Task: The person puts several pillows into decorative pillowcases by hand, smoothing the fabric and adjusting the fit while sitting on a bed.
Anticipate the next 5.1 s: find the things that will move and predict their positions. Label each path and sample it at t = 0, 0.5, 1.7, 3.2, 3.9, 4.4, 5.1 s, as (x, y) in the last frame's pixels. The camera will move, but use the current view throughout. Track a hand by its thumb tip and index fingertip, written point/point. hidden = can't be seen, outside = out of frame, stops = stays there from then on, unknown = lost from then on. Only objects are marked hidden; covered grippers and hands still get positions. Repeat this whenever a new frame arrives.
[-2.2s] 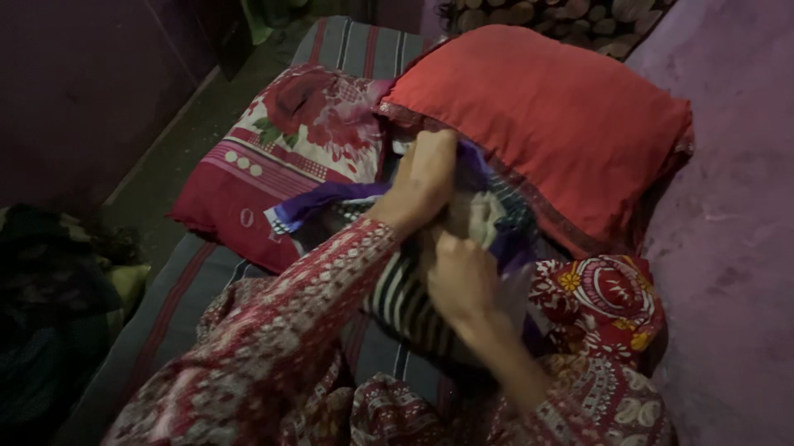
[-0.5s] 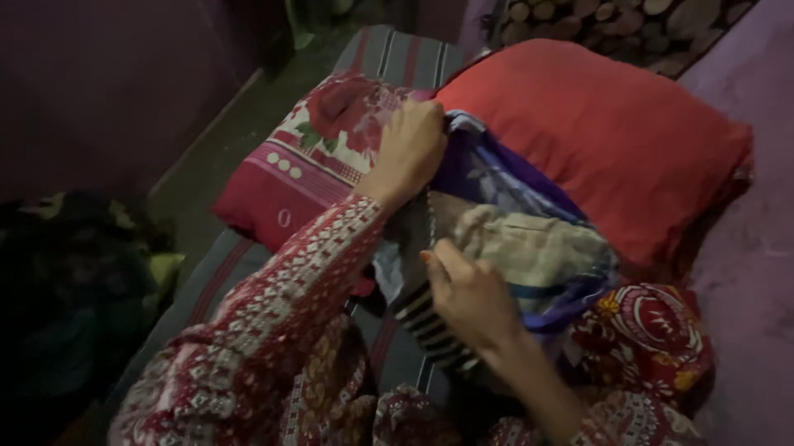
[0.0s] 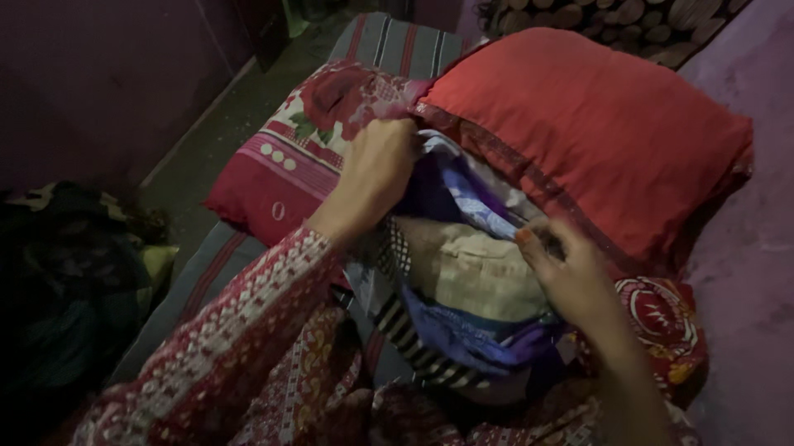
purple patchwork pillowcase: (453, 322) (399, 355) (497, 264) (518, 299) (509, 275) (506, 267) (494, 266)
small cream pillow with blue stripes: (471, 273) hidden (395, 192) (430, 242) (434, 207) (429, 200) (415, 197)
left hand: (411, 139)/(410, 131) (327, 355)/(319, 353) (391, 186)/(389, 184) (402, 174)/(387, 156) (383, 213)/(363, 229) (368, 213)/(355, 233) (366, 176)/(349, 203)
right hand: (522, 231)/(543, 230) (428, 276)/(440, 276) (639, 279)/(643, 275) (574, 227)/(582, 235) (596, 305)/(604, 315) (579, 343)/(581, 340) (599, 335)/(606, 342)

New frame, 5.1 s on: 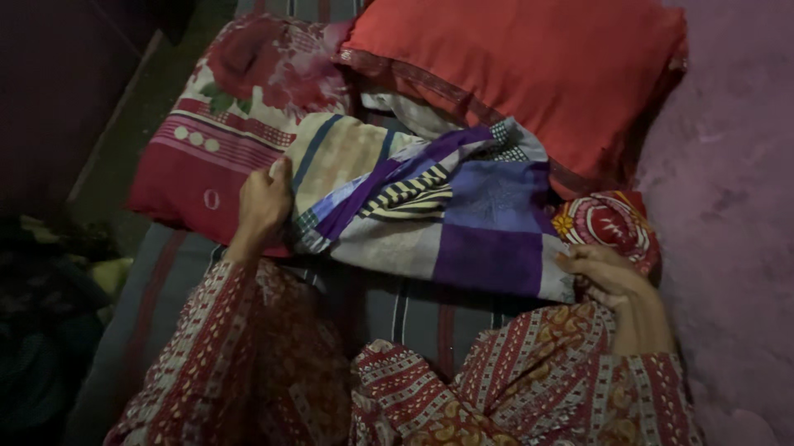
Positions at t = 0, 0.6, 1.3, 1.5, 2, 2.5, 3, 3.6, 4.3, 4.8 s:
purple patchwork pillowcase: (447, 217) (441, 217) (514, 222) (507, 225) (511, 227) (510, 225) (568, 205) stops
small cream pillow with blue stripes: (347, 167) (347, 161) (350, 188) (353, 179) (317, 183) (361, 172) (287, 134) (278, 126) (257, 126) (230, 107)
left hand: (286, 158)/(280, 190) (288, 161)/(280, 192) (266, 157)/(249, 175) (290, 130)/(265, 118) (398, 139)/(391, 132) (414, 134)/(363, 145) (231, 98)/(198, 81) (205, 152)/(156, 178) (187, 145)/(160, 150) (195, 170)/(186, 193)
right hand: (556, 260)/(565, 265) (565, 265)/(565, 266) (647, 229)/(660, 236) (580, 185)/(590, 186) (434, 136)/(455, 121) (530, 134)/(536, 134) (659, 191)/(666, 197) (421, 146)/(427, 149) (296, 78)/(334, 70) (298, 93)/(317, 82)

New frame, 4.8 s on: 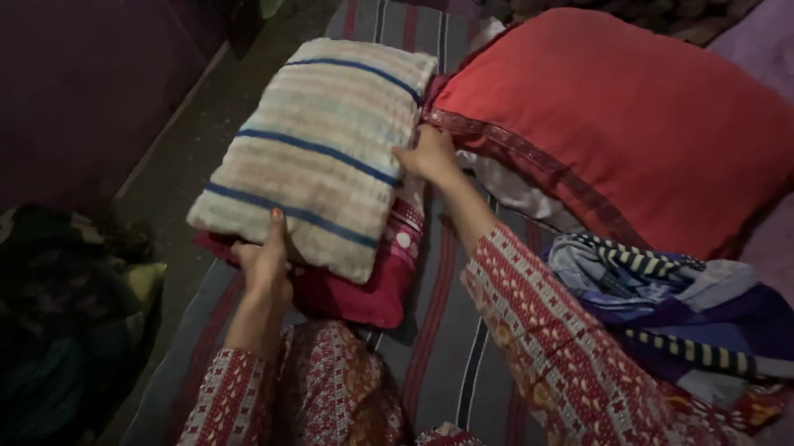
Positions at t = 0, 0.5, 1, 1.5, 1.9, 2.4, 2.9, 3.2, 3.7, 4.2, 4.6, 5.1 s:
purple patchwork pillowcase: (670, 310) (670, 310) (717, 316) (763, 331) (786, 332) stops
coral red pillowcase: (614, 124) (614, 124) (614, 124) (614, 124) (614, 124) (637, 121) (601, 165) (576, 169) (577, 196) (588, 211) (585, 207) (596, 206)
left hand: (276, 215)/(259, 232) (311, 236)/(301, 233) (406, 219)/(368, 201) (502, 221)/(501, 220) (560, 173)/(541, 190) (567, 154)/(559, 166) (469, 158)/(476, 166) (436, 217)/(441, 221) (492, 300)/(470, 276) (561, 405)/(543, 336) (567, 357)/(565, 328) (536, 308)/(519, 308)
right hand: (393, 143)/(412, 131) (441, 225)/(454, 209) (595, 306)/(585, 274) (680, 314)/(695, 312) (719, 254)/(716, 259) (700, 274)/(704, 263) (759, 258)/(713, 246) (697, 262)/(665, 258) (643, 330)/(625, 313) (695, 346)/(685, 328) (709, 347)/(704, 348) (724, 360)/(742, 350)

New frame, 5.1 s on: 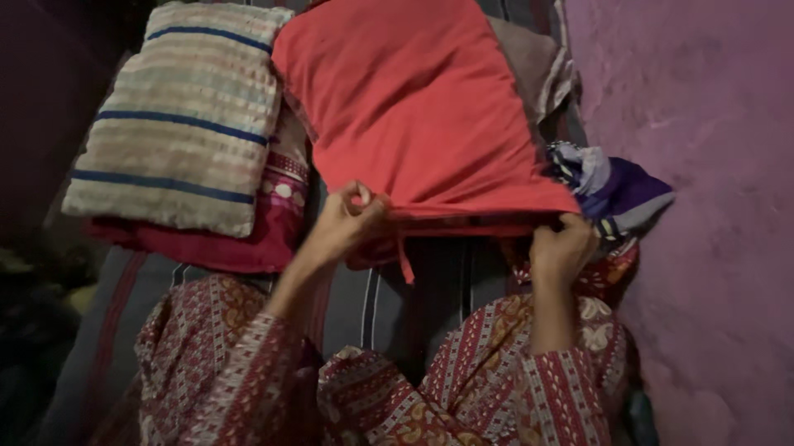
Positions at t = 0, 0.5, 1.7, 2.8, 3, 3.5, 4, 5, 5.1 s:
coral red pillowcase: (416, 118) (404, 126) (403, 136) (409, 136) (411, 136) (408, 137) stops
left hand: (382, 209)/(370, 212) (367, 254)/(371, 230) (400, 243)/(396, 230) (398, 237)/(392, 223) (397, 235)/(399, 231) (397, 232)/(388, 239) (396, 231)/(394, 240) (363, 220)/(371, 230) (375, 242)/(373, 235)
right hand: (549, 227)/(560, 215) (432, 251)/(433, 242) (412, 243)/(416, 234) (415, 241)/(417, 237) (414, 238)/(414, 233) (408, 237)/(413, 230) (405, 239)/(410, 235) (444, 242)/(435, 258) (419, 253)/(419, 247)

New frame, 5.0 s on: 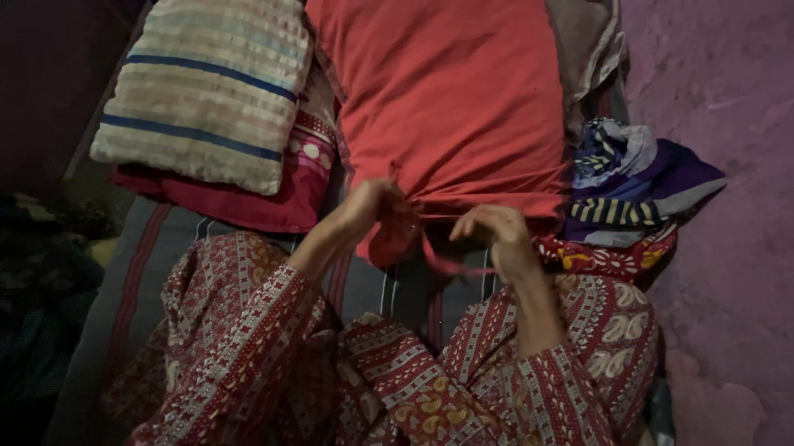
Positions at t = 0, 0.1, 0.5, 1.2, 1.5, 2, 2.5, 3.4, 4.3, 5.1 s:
coral red pillowcase: (444, 102) (447, 99) (445, 101) (449, 98) (448, 102) (448, 108) (442, 114) (438, 87) (448, 85) (434, 78)
large cream pillow with blue stripes: hidden hidden hidden (438, 213) (425, 217) (433, 255) (424, 270) (476, 216) (500, 231) (498, 216)
left hand: (392, 186)/(400, 198) (404, 211)/(402, 203) (407, 193)/(400, 164) (396, 225)/(386, 190) (378, 240)/(383, 185) (329, 142)/(320, 87) (431, 247)/(459, 166) (492, 140)/(468, 135) (555, 164)/(534, 129) (531, 92)/(529, 92)
right hand: (480, 214)/(469, 230) (451, 225)/(450, 218) (436, 237)/(438, 216) (429, 223)/(429, 229) (424, 218)/(422, 225) (480, 272)/(467, 264) (517, 245)/(515, 250) (568, 213)/(577, 187) (583, 181)/(588, 195) (525, 151)/(559, 156)

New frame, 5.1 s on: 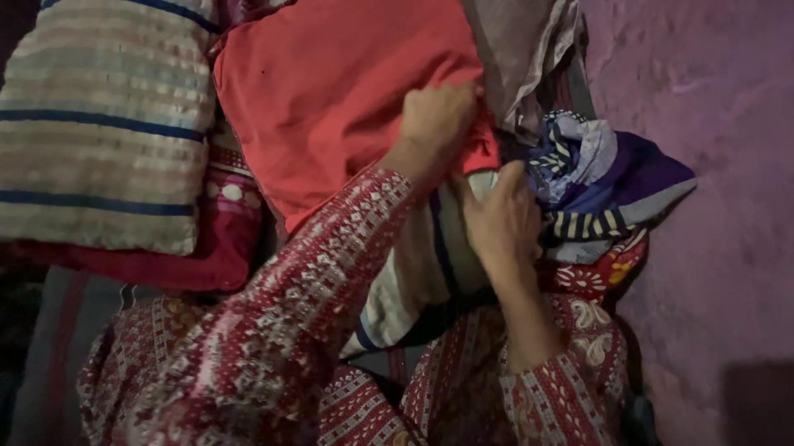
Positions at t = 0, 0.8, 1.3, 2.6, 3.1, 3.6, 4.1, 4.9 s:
coral red pillowcase: (354, 99) (350, 84) (355, 92) (324, 112) (303, 73) outside (328, 46) (332, 79)
large cream pillow with blue stripes: (440, 254) (436, 199) (456, 203) (411, 269) (410, 218) (437, 195) (457, 189) (460, 195)
left hand: (464, 105)/(464, 104) (331, 48)/(323, 35) (323, 235)/(304, 211) (437, 152)/(400, 85) (394, 73)/(392, 59) outside (310, 169)/(255, 119) (259, 183)/(206, 144)
right hand: (461, 178)/(500, 179) (544, 130)/(547, 149) (322, 307)/(330, 242) (458, 159)/(513, 139) (444, 132)/(467, 117) (527, 181)/(537, 156) (395, 154)/(431, 117) (344, 208)/(338, 155)

